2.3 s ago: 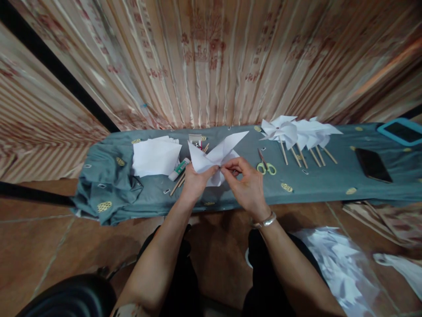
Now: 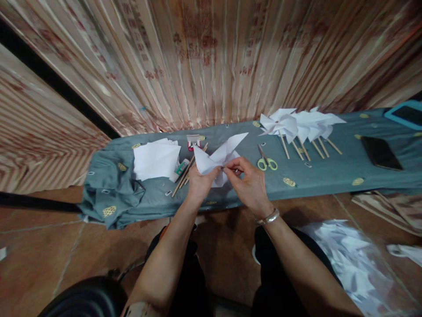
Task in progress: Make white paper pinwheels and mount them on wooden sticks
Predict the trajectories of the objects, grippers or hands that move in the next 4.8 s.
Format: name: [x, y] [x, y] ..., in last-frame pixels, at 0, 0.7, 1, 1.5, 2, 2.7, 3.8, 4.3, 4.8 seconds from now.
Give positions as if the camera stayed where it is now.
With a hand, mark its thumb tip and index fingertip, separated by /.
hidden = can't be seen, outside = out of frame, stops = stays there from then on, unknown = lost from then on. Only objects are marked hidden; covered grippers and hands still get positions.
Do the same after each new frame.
white paper pinwheel: [218, 161] [219, 164] [218, 163] [217, 164] [218, 164] [218, 165] [228, 171] stops
small metal thumbtack: [222, 167] [225, 168] [224, 168] [223, 168] [224, 169] [223, 170] [230, 173] stops
left hand: [222, 167]/[215, 164] [225, 170]/[217, 166] [225, 171]/[218, 166] [224, 170]/[217, 166] [225, 170]/[218, 166] [223, 169]/[217, 166] [230, 173]/[223, 171] [229, 175]/[224, 174] [229, 175]/[225, 174]
right hand: [227, 169]/[226, 171] [225, 170]/[229, 169] [224, 170]/[230, 169] [223, 169]/[230, 169] [224, 170]/[230, 170] [224, 171]/[229, 171] [234, 174]/[234, 170] [230, 176]/[230, 174] [230, 176]/[229, 172]

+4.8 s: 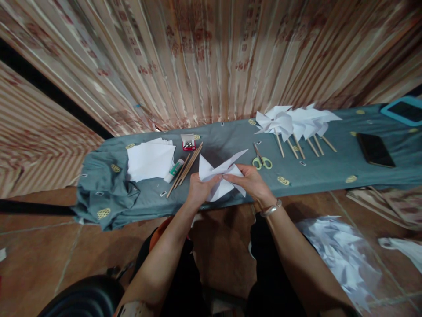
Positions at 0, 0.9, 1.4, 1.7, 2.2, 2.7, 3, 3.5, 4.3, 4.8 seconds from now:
white paper pinwheel: [222, 173] [220, 174] [220, 175] [220, 175] [220, 175] [219, 176] [218, 177] [213, 178] [220, 172] [228, 170]
wooden stick: [181, 173] [181, 173] [181, 173] [181, 173] [181, 173] [181, 173] [181, 173] [181, 173] [181, 173] [185, 160]
left hand: [222, 177]/[218, 175] [220, 178]/[216, 177] [219, 178]/[217, 176] [219, 178]/[217, 176] [218, 179]/[216, 177] [219, 178]/[216, 175] [220, 180]/[216, 176] [217, 182]/[213, 178] [198, 167]/[199, 165] [184, 163]/[187, 162]
right hand: [223, 178]/[222, 173] [221, 177]/[221, 175] [221, 178]/[221, 175] [221, 179]/[221, 175] [221, 179]/[219, 176] [219, 178]/[219, 173] [218, 178]/[220, 175] [215, 179]/[215, 176] [222, 173]/[222, 170] [229, 170]/[229, 167]

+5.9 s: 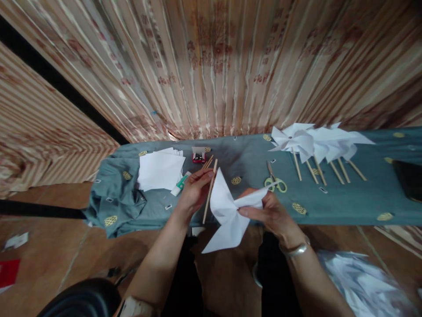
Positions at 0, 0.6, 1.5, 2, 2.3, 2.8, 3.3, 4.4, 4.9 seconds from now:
white paper pinwheel: [232, 210] [249, 231] [248, 223] [249, 222] [243, 211] [246, 202] [240, 201] [230, 200] [228, 200]
wooden stick: [210, 191] [237, 202] [222, 229] [223, 230] [217, 233] [217, 236] [218, 240] [218, 242] [212, 237]
left hand: [216, 174]/[215, 172] [240, 204]/[238, 204] [239, 212]/[240, 209] [241, 214]/[240, 210] [246, 216]/[239, 208] [244, 212]/[240, 209] [239, 211]/[237, 208] [229, 212]/[230, 210] [226, 211]/[225, 206]
right hand: [238, 211]/[237, 206] [251, 231]/[248, 221] [254, 226]/[251, 213] [255, 222]/[252, 214] [255, 215]/[253, 214] [249, 206]/[248, 201] [242, 203]/[243, 198] [229, 201]/[232, 199] [229, 202]/[232, 198]

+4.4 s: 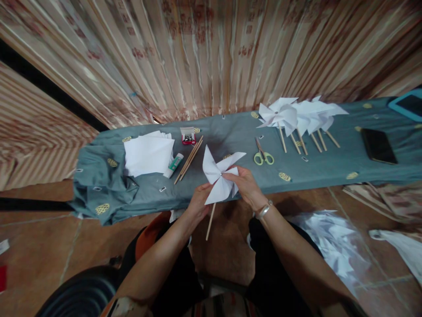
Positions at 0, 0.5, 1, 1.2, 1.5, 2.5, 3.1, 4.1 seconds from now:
white paper pinwheel: [222, 174] [220, 174] [222, 173] [225, 180] [227, 193] [228, 189] [228, 188] [225, 179]
wooden stick: [213, 211] [207, 208] [197, 198] [197, 180] [209, 177] [224, 176] [226, 176] [206, 210]
left hand: [222, 184]/[222, 184] [219, 183]/[217, 181] [210, 175]/[209, 172] [207, 171]/[205, 167] [215, 174]/[214, 172] [221, 183]/[220, 180] [222, 184]/[221, 181] [225, 184]/[224, 183]
right hand: [221, 175]/[223, 173] [221, 175]/[223, 172] [226, 176]/[228, 171] [232, 183]/[231, 180] [226, 191]/[221, 185] [228, 189]/[227, 178] [229, 188]/[229, 179] [227, 177]/[229, 175]

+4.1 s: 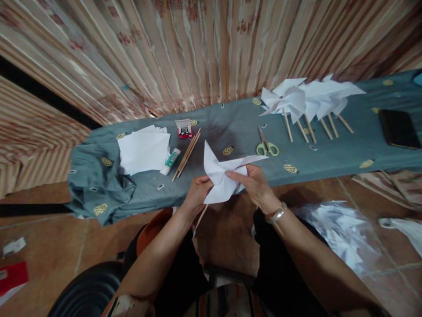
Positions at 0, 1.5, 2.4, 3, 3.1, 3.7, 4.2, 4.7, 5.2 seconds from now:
white paper pinwheel: [224, 174] [219, 183] [227, 190] [227, 190] [227, 190] [227, 189] [228, 188] [221, 183] [221, 175]
wooden stick: [205, 209] [215, 172] [219, 174] [221, 175] [221, 175] [221, 176] [222, 177] hidden hidden
left hand: [225, 180]/[224, 178] [218, 177]/[216, 173] [220, 179]/[217, 177] [220, 181]/[221, 178] stops
right hand: [226, 173]/[228, 171] [227, 182]/[224, 179] [228, 187]/[224, 181] [228, 188]/[222, 181] [227, 187]/[223, 181] [228, 188]/[224, 181] [229, 187]/[225, 182] [226, 181]/[225, 180] [222, 176]/[226, 173]

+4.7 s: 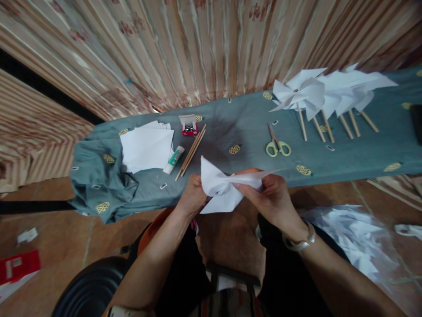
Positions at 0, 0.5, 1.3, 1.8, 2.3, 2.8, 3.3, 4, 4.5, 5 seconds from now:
white paper pinwheel: [228, 185] [227, 176] [229, 166] [228, 164] [227, 166] [227, 165] [217, 171] [221, 178] stops
wooden stick: hidden hidden [211, 193] [209, 198] [210, 201] [207, 204] [204, 215] [210, 215] stops
small metal thumbtack: hidden hidden hidden hidden hidden [227, 165] [217, 169] hidden hidden hidden
left hand: [231, 186]/[227, 183] [230, 183]/[227, 180] [220, 179]/[223, 184] [220, 181]/[217, 193] [219, 183]/[217, 195] [217, 184]/[215, 194] [213, 193]/[211, 204] [218, 195]/[217, 204] stops
right hand: [234, 183]/[232, 182] [229, 178]/[233, 174] [229, 168]/[232, 164] [226, 165]/[230, 161] [226, 167]/[229, 162] [239, 157]/[245, 151] [219, 168]/[234, 170] [216, 180]/[230, 170] stops

